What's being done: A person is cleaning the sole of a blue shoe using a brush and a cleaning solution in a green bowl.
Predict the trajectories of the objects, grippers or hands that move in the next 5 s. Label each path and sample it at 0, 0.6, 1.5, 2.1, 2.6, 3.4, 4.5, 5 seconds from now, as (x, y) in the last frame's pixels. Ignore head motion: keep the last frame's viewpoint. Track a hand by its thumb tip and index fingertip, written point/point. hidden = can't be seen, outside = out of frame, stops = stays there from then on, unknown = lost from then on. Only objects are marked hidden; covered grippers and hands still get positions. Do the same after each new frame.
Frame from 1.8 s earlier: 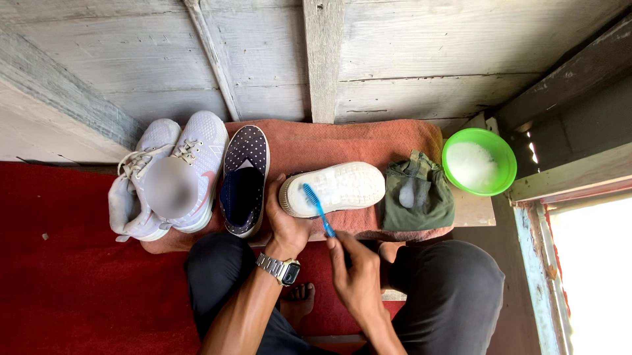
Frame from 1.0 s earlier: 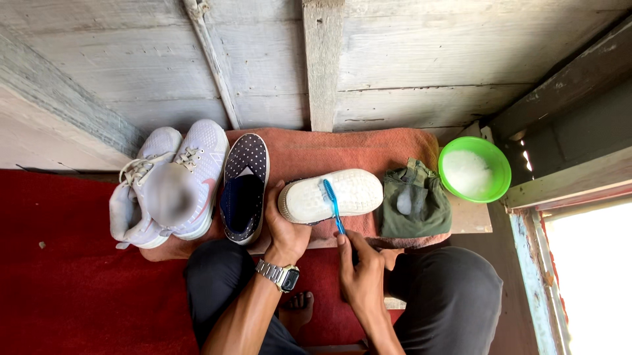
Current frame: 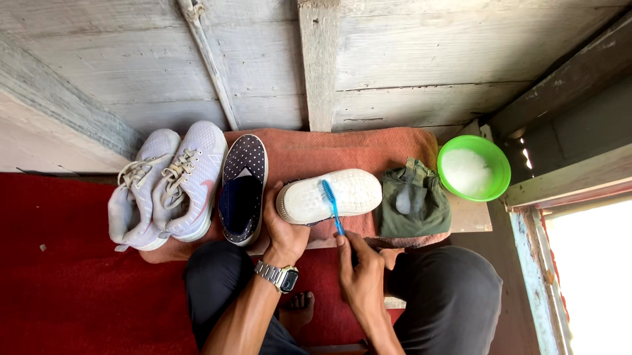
blue toothbrush: (335, 208) (332, 209) (322, 214) (321, 217) (337, 208) (328, 212) (322, 216) (331, 208)
right hand: (340, 240)/(335, 236) (340, 240)/(334, 236) (332, 247)/(324, 240) (330, 249)/(323, 247) (344, 238)/(337, 235) (336, 244)/(330, 241) (331, 247)/(323, 243) (338, 238)/(332, 237)

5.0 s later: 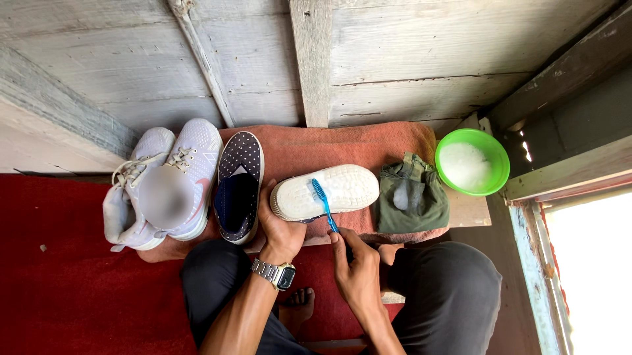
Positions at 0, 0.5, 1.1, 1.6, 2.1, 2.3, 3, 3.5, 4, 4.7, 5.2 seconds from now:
blue toothbrush: (327, 206) (316, 215) (323, 210) (328, 205) (325, 210) (330, 204) (331, 204) (321, 211) (321, 209) (329, 206) (328, 206)
right hand: (334, 236)/(328, 235) (325, 247)/(319, 246) (330, 242)/(324, 237) (335, 235)/(329, 232) (331, 243)/(327, 238) (337, 234)/(331, 231) (338, 234)/(332, 232) (328, 244)/(323, 237) (329, 241)/(325, 232) stops

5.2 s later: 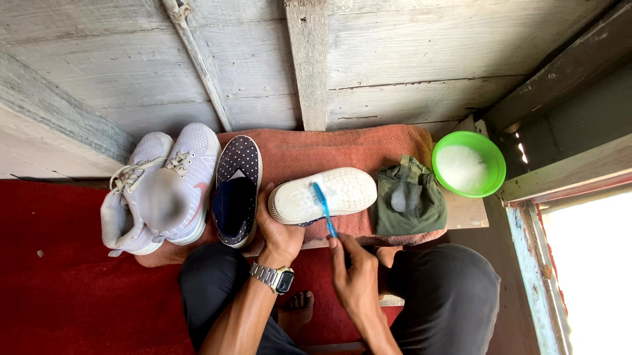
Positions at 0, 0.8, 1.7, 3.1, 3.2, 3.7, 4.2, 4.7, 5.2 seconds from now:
blue toothbrush: (326, 209) (316, 216) (322, 210) (317, 217) (317, 213) (346, 201) (340, 203) (326, 207) (324, 208)
right hand: (331, 242)/(326, 237) (325, 247)/(318, 244) (330, 241)/(325, 241) (325, 248)/(320, 244) (326, 244)/(323, 237) (349, 233)/(345, 233) (345, 233)/(338, 234) (331, 240)/(325, 238) (333, 236)/(328, 232)

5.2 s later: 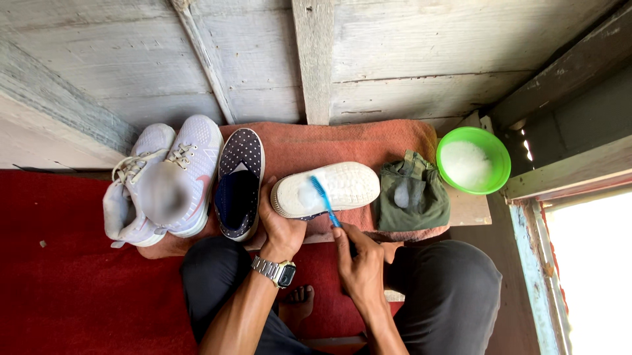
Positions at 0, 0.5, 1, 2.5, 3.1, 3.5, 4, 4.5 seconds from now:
blue toothbrush: (327, 202) (318, 206) (324, 201) (309, 210) (327, 202) stops
right hand: (336, 231)/(331, 227) (327, 235)/(325, 231) (334, 232)/(334, 218) (322, 241)/(320, 231) (333, 234)/(338, 220) stops

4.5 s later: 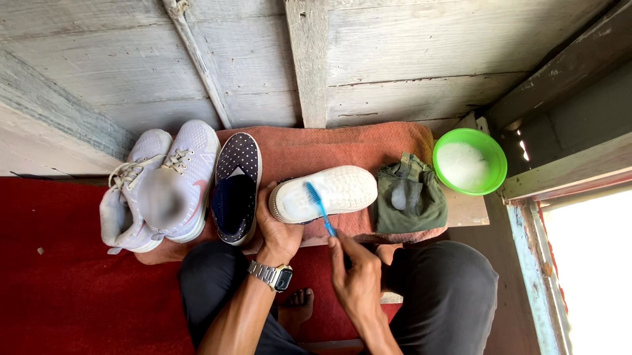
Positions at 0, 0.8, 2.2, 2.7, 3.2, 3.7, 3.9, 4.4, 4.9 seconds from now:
blue toothbrush: (322, 209) (317, 213) (340, 204) (335, 203) (315, 212) (331, 204) (314, 212) (331, 202) (316, 214)
right hand: (329, 243)/(335, 227) (328, 245)/(331, 229) (346, 234)/(338, 235) (341, 234)/(337, 231) (326, 245)/(323, 236) (339, 235)/(335, 229) (325, 246)/(325, 233) (339, 234)/(333, 229) (325, 248)/(323, 234)

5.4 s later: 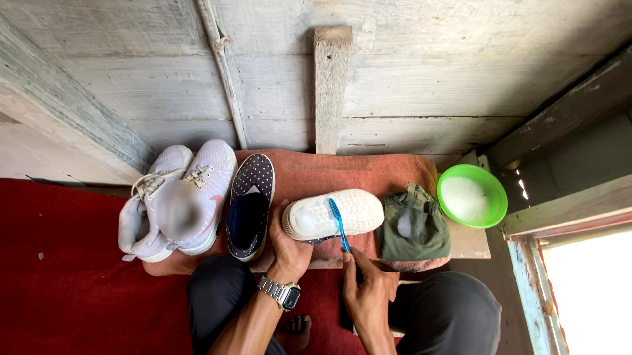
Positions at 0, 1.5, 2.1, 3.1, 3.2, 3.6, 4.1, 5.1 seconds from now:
blue toothbrush: (341, 225) (328, 231) (334, 229) (336, 228) (327, 231) stops

